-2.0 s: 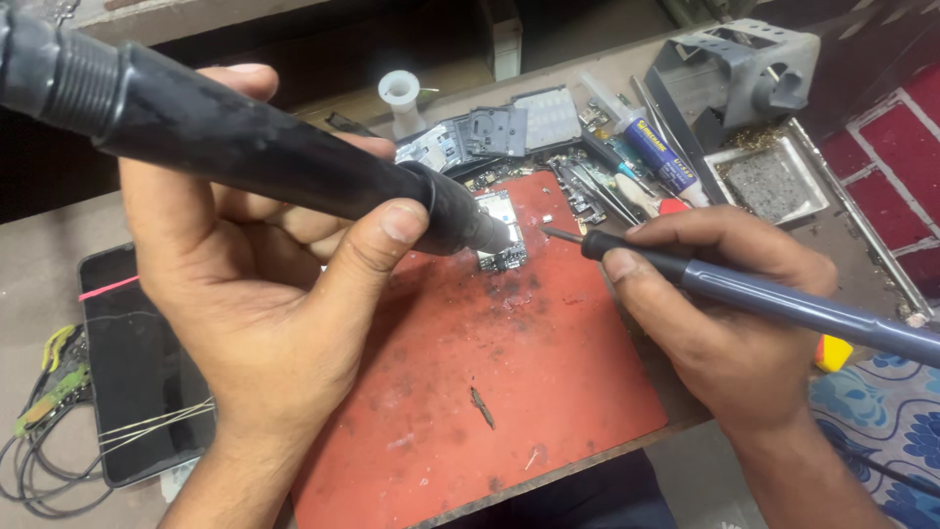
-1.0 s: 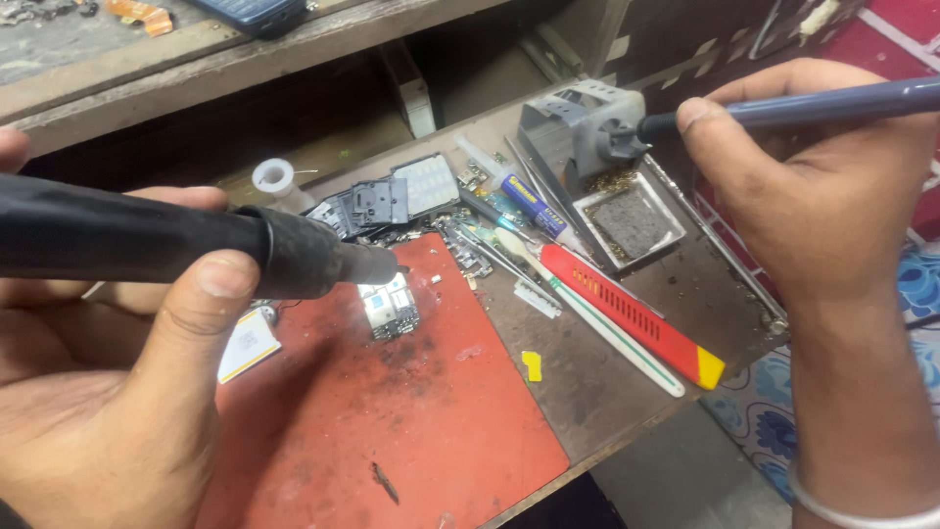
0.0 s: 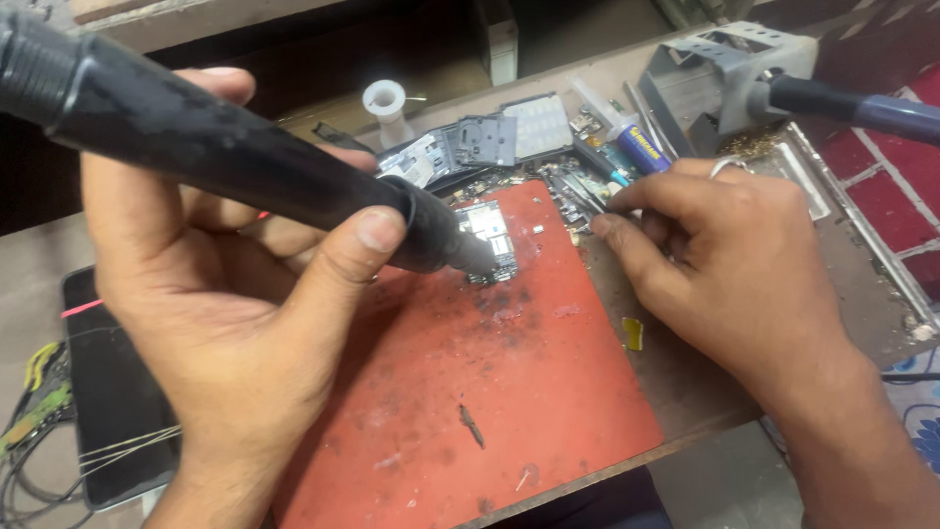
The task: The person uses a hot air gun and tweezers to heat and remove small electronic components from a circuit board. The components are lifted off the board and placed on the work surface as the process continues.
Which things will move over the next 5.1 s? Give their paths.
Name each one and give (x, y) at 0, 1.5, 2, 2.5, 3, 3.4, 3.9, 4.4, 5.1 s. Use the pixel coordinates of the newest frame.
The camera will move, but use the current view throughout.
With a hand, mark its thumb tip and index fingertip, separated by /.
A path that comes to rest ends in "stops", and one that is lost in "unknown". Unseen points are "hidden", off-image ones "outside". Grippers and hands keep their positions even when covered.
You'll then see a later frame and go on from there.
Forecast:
black hot air gun: (250, 159) (254, 162) (259, 160) (256, 161) (260, 162) (261, 164) (260, 164) (262, 163) (266, 180)
metal tweezers: (590, 200) (530, 253) (526, 244) (527, 215) (534, 238) (535, 248) stops
left hand: (380, 216)/(231, 97) (385, 218)/(231, 102) (390, 209)/(234, 95) (381, 213)/(227, 98) (385, 208)/(229, 91) (393, 209)/(248, 101) (396, 206)/(245, 93) (393, 211)/(245, 100) (414, 237)/(269, 105)
right hand: (608, 226)/(623, 205) (563, 258)/(564, 242) (557, 244)/(555, 225) (565, 211)/(561, 192) (574, 241)/(569, 221) (567, 249)/(568, 234) (564, 248)/(564, 237) stops

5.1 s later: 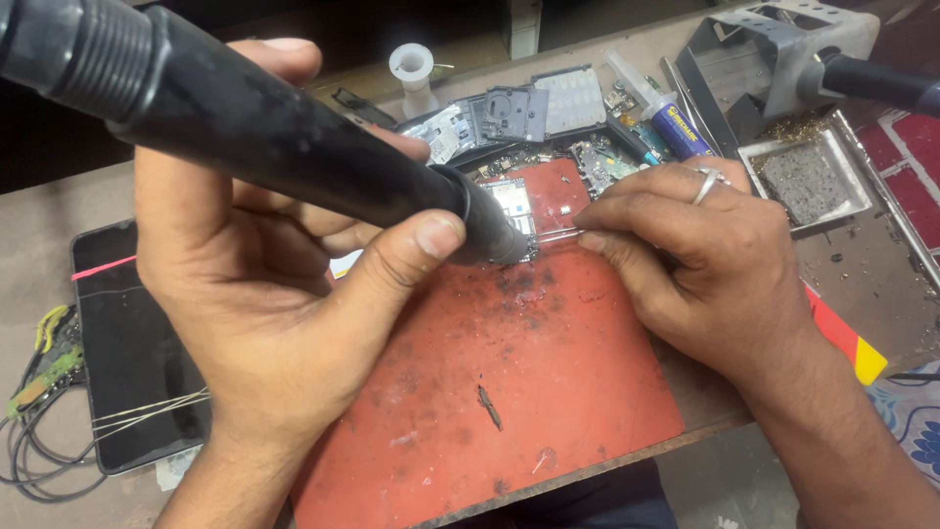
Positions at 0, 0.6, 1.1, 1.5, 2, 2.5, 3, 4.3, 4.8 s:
black hot air gun: (294, 147) (301, 156) (308, 166) (309, 163) (252, 114) (275, 99) (277, 100) (290, 98) (288, 101)
left hand: (449, 217)/(299, 63) (451, 226)/(307, 72) (452, 232)/(309, 74) (455, 234)/(310, 77) (387, 173)/(219, 27) (404, 163)/(229, 6) (406, 165)/(229, 5) (417, 166)/(245, 3) (414, 167)/(239, 5)

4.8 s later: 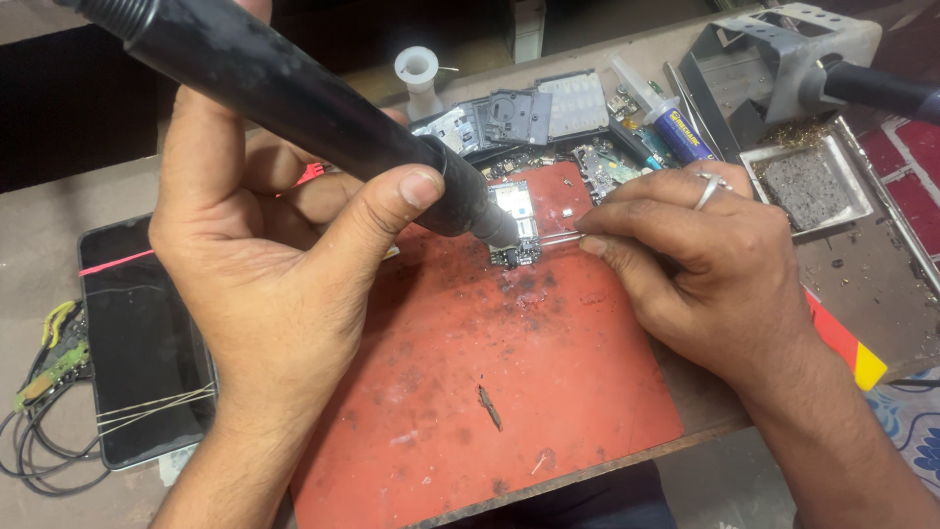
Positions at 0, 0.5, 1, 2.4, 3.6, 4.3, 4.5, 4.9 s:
black hot air gun: (304, 103) (301, 105) (303, 101) (298, 102) (296, 123) (313, 146) (319, 151) (321, 153)
left hand: (425, 168)/(258, 11) (425, 168)/(255, 6) (426, 165)/(260, 4) (427, 169)/(255, 4) (441, 197)/(263, 13) (466, 222)/(301, 29) (467, 234)/(313, 49) (470, 235)/(334, 58)

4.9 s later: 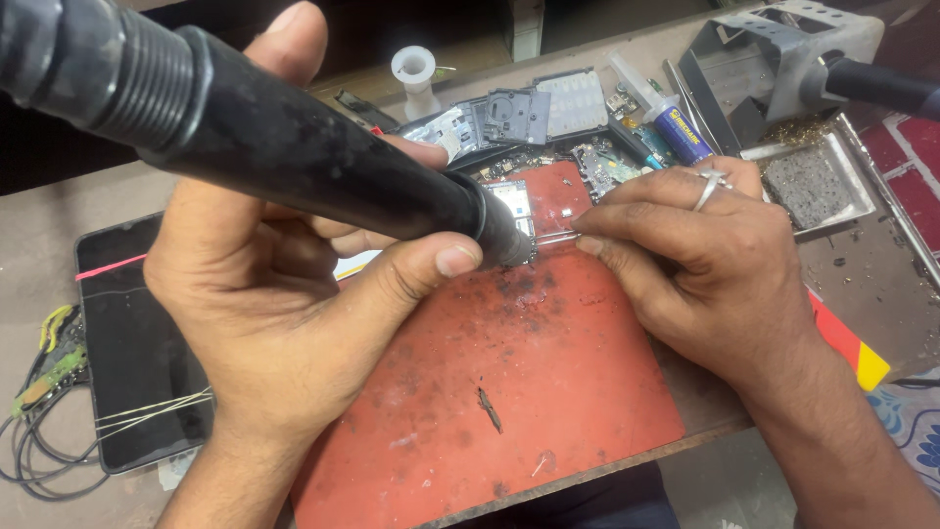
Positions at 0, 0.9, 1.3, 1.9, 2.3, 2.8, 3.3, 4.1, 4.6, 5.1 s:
black hot air gun: (311, 159) (316, 164) (314, 160) (306, 164) (280, 152) (303, 158) (305, 157) (311, 160) (310, 159) (300, 155)
left hand: (464, 241)/(324, 61) (466, 246)/(328, 67) (464, 239)/(320, 60) (462, 241)/(321, 67) (446, 230)/(299, 56) (458, 237)/(314, 61) (461, 237)/(314, 55) (464, 244)/(322, 65) (462, 241)/(324, 70) (455, 238)/(315, 59)

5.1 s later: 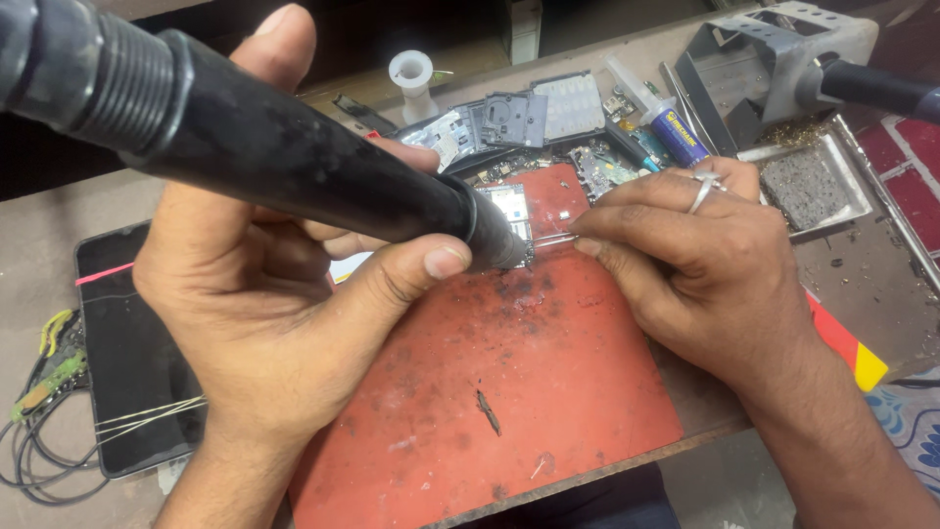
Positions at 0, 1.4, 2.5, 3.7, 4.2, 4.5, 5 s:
black hot air gun: (294, 160) (251, 132) (231, 133) (262, 123) (264, 120) (265, 123) (252, 121)
metal tweezers: (573, 237) (610, 194) (599, 212) (571, 240) stops
left hand: (451, 241)/(308, 64) (412, 180)/(190, 14) (375, 173)/(179, 10) (400, 182)/(223, 22) (401, 182)/(226, 22) (397, 183)/(222, 23) (385, 178)/(217, 28)
right hand: (590, 247)/(587, 236) (631, 200)/(633, 193) (610, 218)/(619, 203) (588, 244)/(586, 224) (585, 256)/(581, 238) (583, 254)/(580, 233) (586, 251)/(580, 227)

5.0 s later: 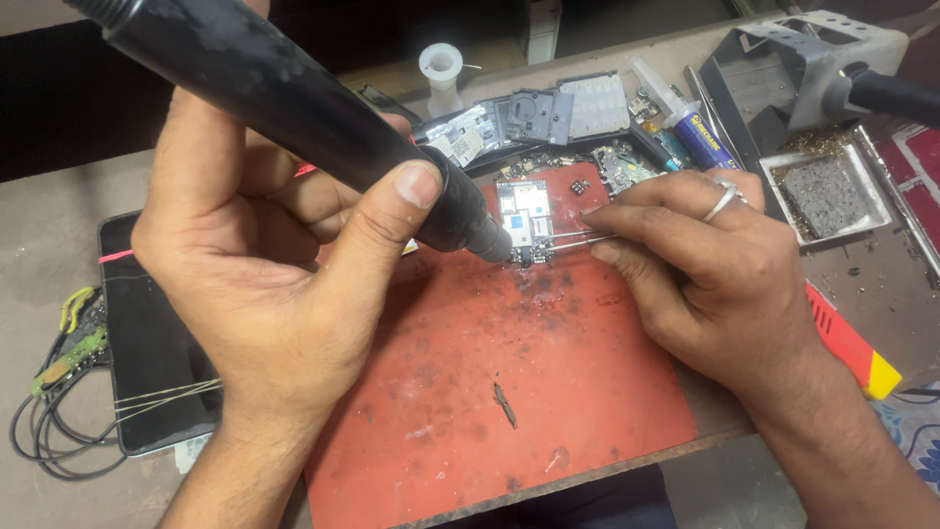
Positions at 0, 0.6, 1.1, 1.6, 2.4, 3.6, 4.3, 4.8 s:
black hot air gun: (294, 100) (298, 104) (298, 104) (304, 105) (318, 100) (315, 105) stops
metal tweezers: (590, 237) (596, 233) (662, 225) (654, 257) (645, 227) (633, 253) (628, 267) (628, 272)
left hand: (419, 161)/(264, 9) (423, 161)/(261, 3) (428, 163)/(262, 4) (431, 164)/(270, 4) (440, 171)/(304, 25) (441, 172)/(287, 10) (440, 165)/(280, 4) (441, 169)/(274, 2)
right hand: (606, 246)/(602, 221) (607, 240)/(609, 228) (633, 217)/(643, 199) (623, 262)/(626, 241) (618, 232)/(635, 218) (604, 248)/(627, 255) (598, 258)/(634, 273) (601, 261)/(636, 277)

